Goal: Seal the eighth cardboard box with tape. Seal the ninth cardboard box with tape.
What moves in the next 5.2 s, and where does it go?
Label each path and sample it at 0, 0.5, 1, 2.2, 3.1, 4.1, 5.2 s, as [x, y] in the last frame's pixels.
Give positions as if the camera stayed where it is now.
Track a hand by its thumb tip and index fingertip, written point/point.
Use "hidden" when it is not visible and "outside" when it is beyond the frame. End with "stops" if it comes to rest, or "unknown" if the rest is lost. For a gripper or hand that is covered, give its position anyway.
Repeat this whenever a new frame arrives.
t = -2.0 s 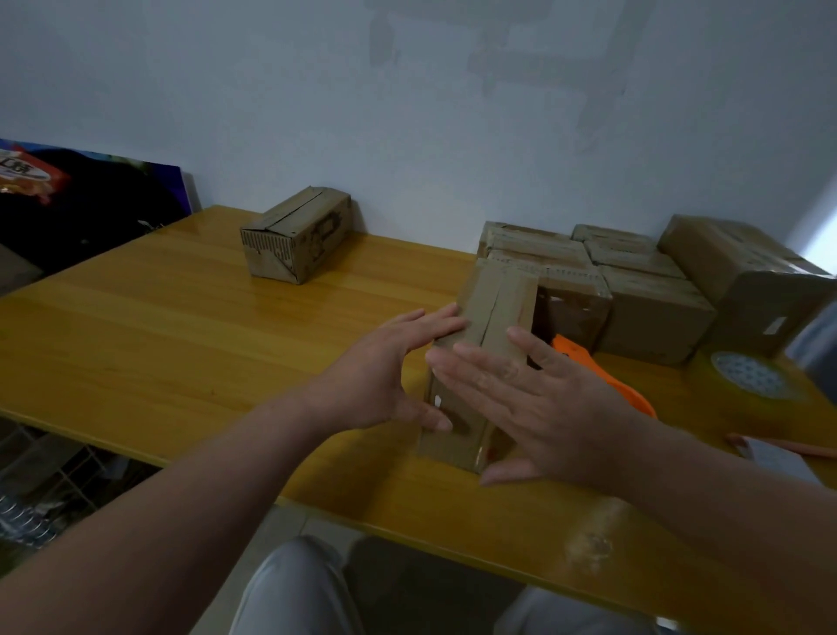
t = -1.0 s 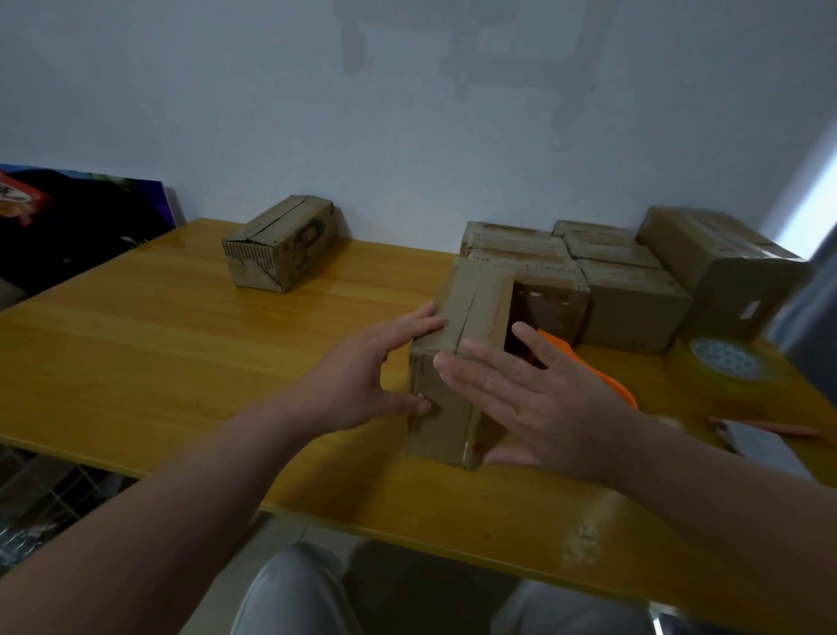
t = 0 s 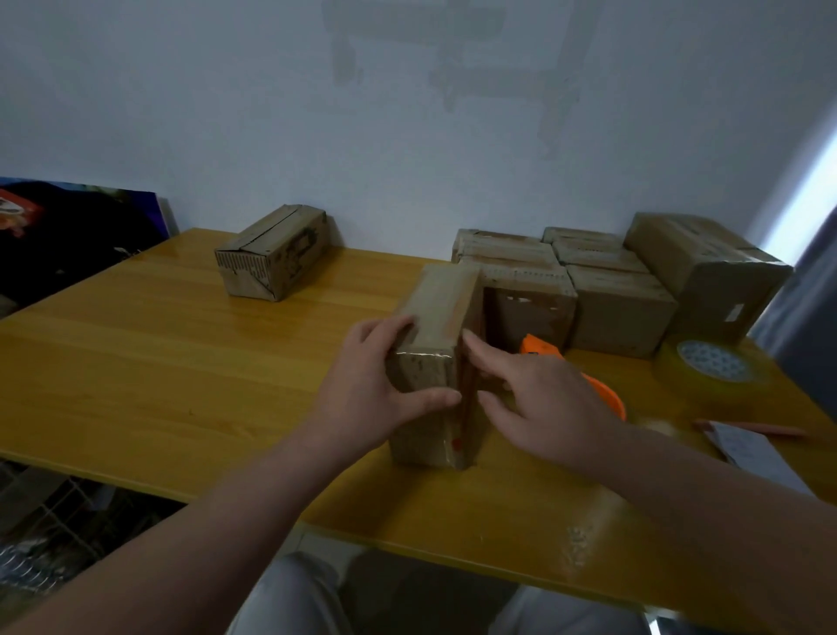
narrow plain cardboard box: [438, 360] [383, 308] [422, 254] [432, 248] stops
cardboard box with black cartoon print: [273, 253] [273, 253] [273, 253] [276, 245] [334, 362] [423, 405] [460, 419]
orange and blue tape dispenser: [577, 386] [577, 386] [577, 386] [577, 386] [577, 386] [555, 297] [476, 331]
left hand: [458, 395]/[414, 305] [403, 311]/[351, 260] [440, 250]/[409, 219] [286, 262]/[253, 244] [313, 407]/[300, 344] [400, 436]/[397, 344] [408, 318]/[414, 334]
right hand: [473, 388]/[460, 316] [437, 329]/[411, 273] [450, 292]/[458, 248] [369, 236]/[376, 247] [467, 350]/[473, 334] [559, 277]/[578, 242] [498, 331]/[486, 272]

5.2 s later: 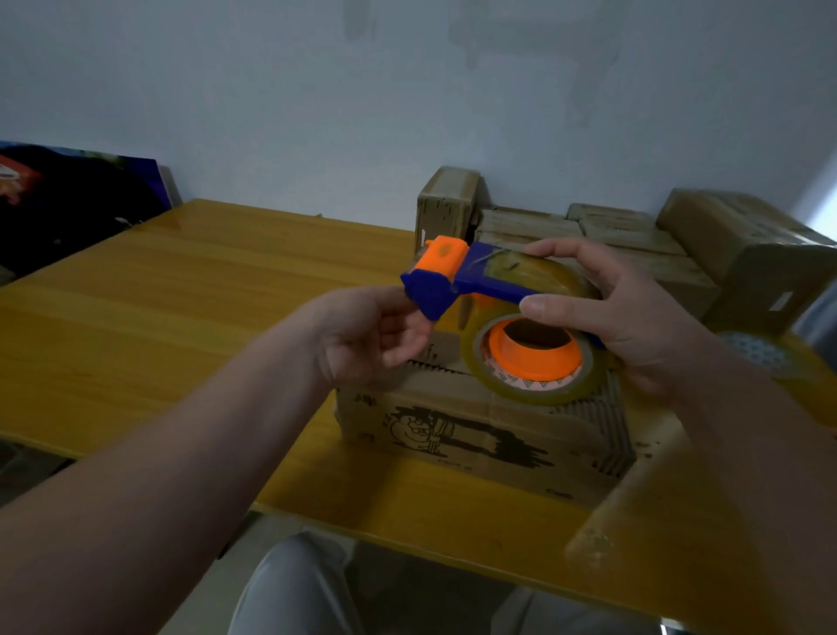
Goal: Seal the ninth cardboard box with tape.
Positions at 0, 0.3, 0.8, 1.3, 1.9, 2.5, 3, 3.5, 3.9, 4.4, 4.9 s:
cardboard box with black cartoon print: [484, 416] [484, 416] [484, 416] [478, 411] [481, 412] [493, 418] [511, 420] [511, 418] [482, 405] [452, 397] [458, 397]
orange and blue tape dispenser: [513, 316] [499, 322] [494, 335] [495, 334] [500, 338] [511, 337] [647, 354] [618, 350] [586, 343] [555, 336] [625, 366]
left hand: [425, 298]/[432, 316] [378, 298]/[381, 306] [337, 328]/[337, 352] [362, 355]/[366, 378] [393, 377]/[395, 371] [436, 384]/[446, 333] [434, 385]/[405, 304] [485, 421]/[440, 330] [463, 414]/[443, 324] [425, 395]/[421, 313] [477, 412]/[441, 319]
right hand: [535, 315]/[520, 246] [502, 329]/[486, 247] [484, 320]/[457, 267] [486, 323]/[463, 266] [486, 321]/[466, 265] [493, 309]/[482, 259] [634, 299]/[588, 279] [578, 295]/[565, 279] [553, 277]/[548, 268] [544, 273]/[539, 273] [618, 301]/[602, 300]

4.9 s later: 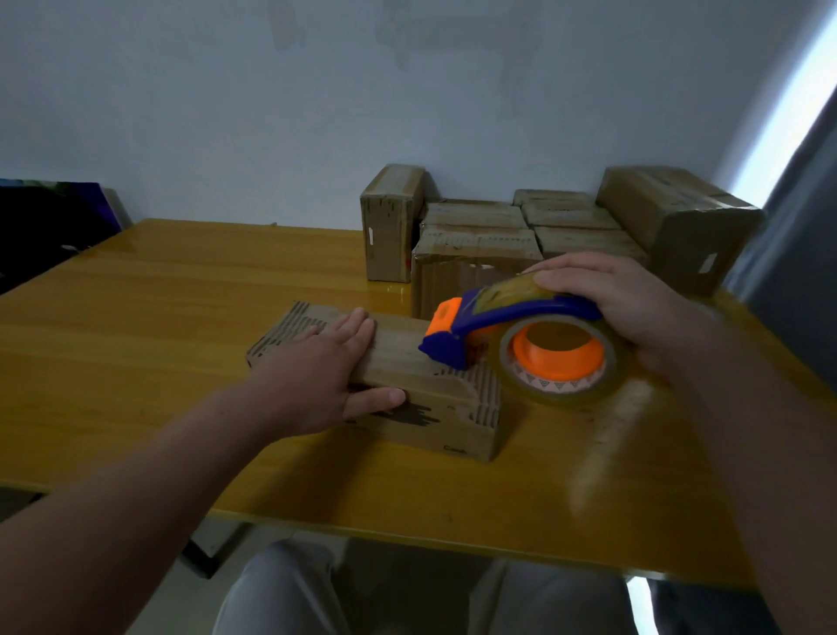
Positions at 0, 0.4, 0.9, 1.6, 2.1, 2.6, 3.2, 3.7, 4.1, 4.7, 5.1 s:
cardboard box with black cartoon print: [377, 381] [376, 379] [343, 371] [348, 370] [328, 357] [332, 354] [330, 354] [326, 356] [332, 350] [332, 338] [324, 330]
orange and blue tape dispenser: [532, 335] [532, 334] [483, 337] [510, 359] [514, 355] [533, 380] [528, 378] [526, 391] [515, 375] [517, 363] [449, 327]
left hand: [410, 395]/[381, 312] [433, 404]/[410, 318] [402, 396]/[384, 309] [452, 416]/[435, 334] [403, 389]/[397, 310] [426, 394]/[422, 321] [425, 398]/[432, 319] [423, 395]/[432, 314] [409, 377]/[409, 311] [335, 371]/[375, 322] [353, 291]/[362, 324]
right hand: [531, 277]/[518, 278] [534, 275]/[521, 276] [485, 273]/[479, 278] [523, 310]/[509, 303] [528, 302]/[514, 298] [536, 322]/[512, 310] [492, 367]/[476, 312] [502, 369]/[491, 349] [496, 368]/[512, 314] [514, 385]/[514, 316] [457, 364]/[450, 276]

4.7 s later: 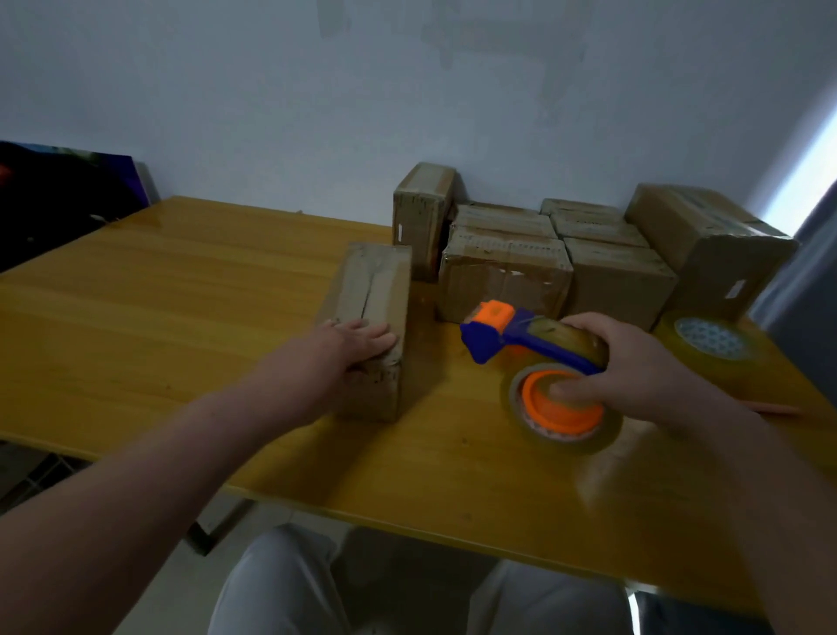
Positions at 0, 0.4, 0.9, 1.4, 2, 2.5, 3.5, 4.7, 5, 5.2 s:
orange and blue tape dispenser: [545, 372] [484, 329] [447, 340] [481, 362] [462, 390] [460, 396] [472, 400] [481, 403] [480, 418] [488, 434]
left hand: [365, 363]/[408, 318] [399, 286]/[400, 320] [321, 301]/[320, 310] [285, 303]/[272, 328] [290, 334]/[292, 356] [278, 319]/[307, 319] [399, 402]/[402, 319] [380, 369]/[401, 319] [372, 369]/[403, 316] [373, 368]/[402, 316]
right hand: [542, 393]/[545, 325] [493, 367]/[495, 280] [470, 376]/[447, 268] [488, 386]/[457, 303] [476, 415]/[446, 332] [474, 419]/[448, 335] [480, 423]/[455, 338] [478, 410]/[445, 343] [472, 411]/[443, 358] [475, 421]/[456, 373]

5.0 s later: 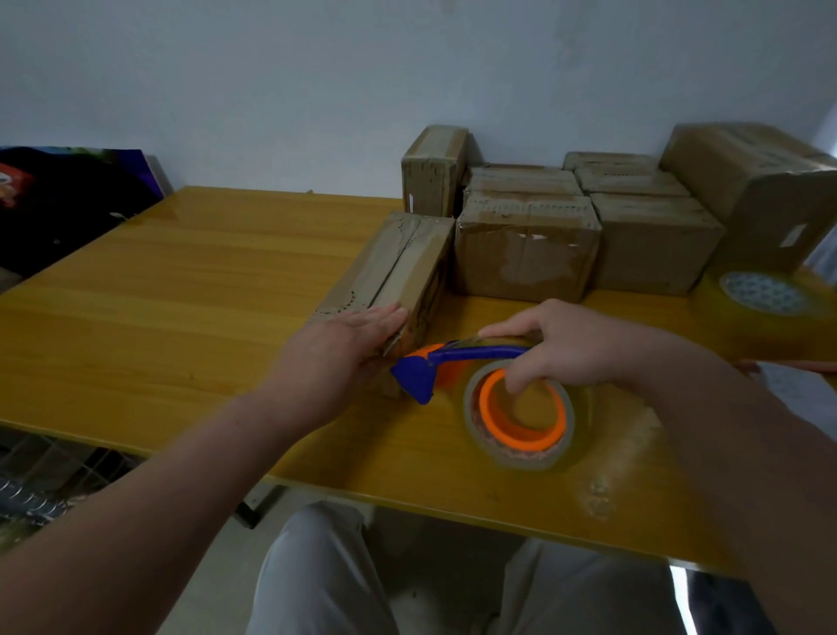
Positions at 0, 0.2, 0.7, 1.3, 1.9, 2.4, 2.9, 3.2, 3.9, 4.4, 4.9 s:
cardboard box with black cartoon print: [386, 301] [386, 304] [388, 302] [360, 244] [392, 233] [388, 225] [364, 274] [365, 278] [371, 279] [382, 288] [409, 209]
orange and blue tape dispenser: [501, 395] [511, 411] [536, 347] [551, 356] stops
left hand: [387, 349]/[415, 292] [387, 348]/[413, 292] [371, 353]/[385, 316] [349, 152]/[375, 157] [371, 140]/[356, 157] [377, 202]/[372, 117] [364, 194]/[382, 130] [366, 200]/[380, 134] [385, 207]/[393, 129] [341, 132]/[332, 102] [351, 176]/[349, 77]
right hand: [494, 388]/[461, 334] [497, 398]/[475, 348] [540, 355]/[527, 287] [460, 248]/[453, 192] [420, 160]/[403, 137] [410, 129]/[395, 124] [411, 187]/[417, 141] [408, 146]/[413, 136] [409, 112]/[430, 161] [364, 86]/[394, 128] [366, 70]/[373, 98]

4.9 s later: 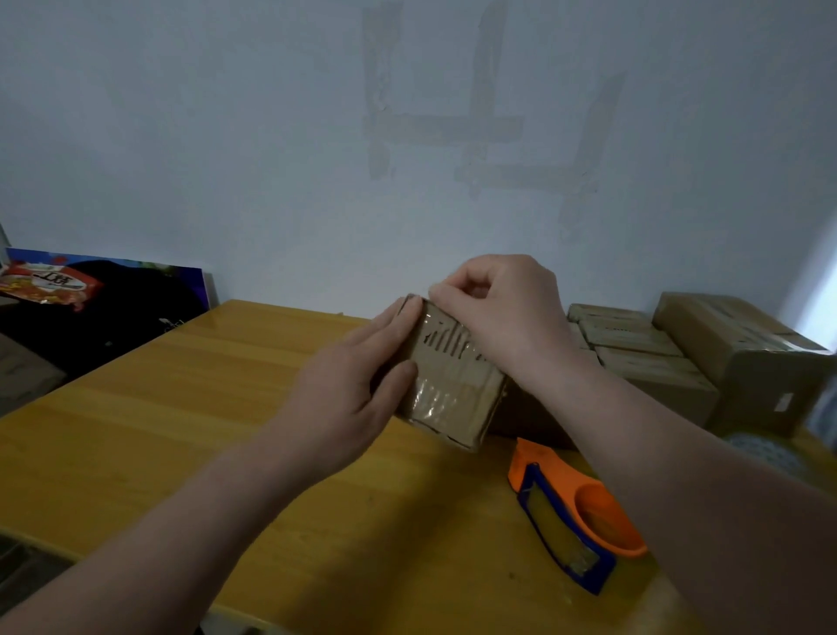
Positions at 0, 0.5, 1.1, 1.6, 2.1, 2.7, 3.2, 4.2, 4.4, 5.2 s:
cardboard box with black cartoon print: [452, 377] [429, 479] [421, 492] [431, 503] [431, 498] [432, 495] [431, 497] [401, 504] [403, 494] [434, 480]
orange and blue tape dispenser: [575, 513] [575, 513] [575, 513] [575, 513] [575, 513] [575, 513] [575, 513] [567, 514] [569, 479] [580, 490]
left hand: [415, 361]/[420, 288] [393, 466]/[381, 428] [387, 512]/[381, 504] [403, 541]/[395, 542] [390, 580]/[399, 468] [364, 489]/[403, 481] [373, 486]/[409, 481] [432, 511]/[423, 430] [376, 513]/[409, 420] [421, 466]/[459, 422]
right hand: [431, 281]/[434, 299] [393, 425]/[395, 430] [405, 556]/[368, 471] outside/[390, 479] outside/[383, 514] [432, 632]/[381, 525] [438, 623]/[384, 535] [560, 514]/[555, 466] [582, 448]/[572, 424] [586, 490]/[594, 443]

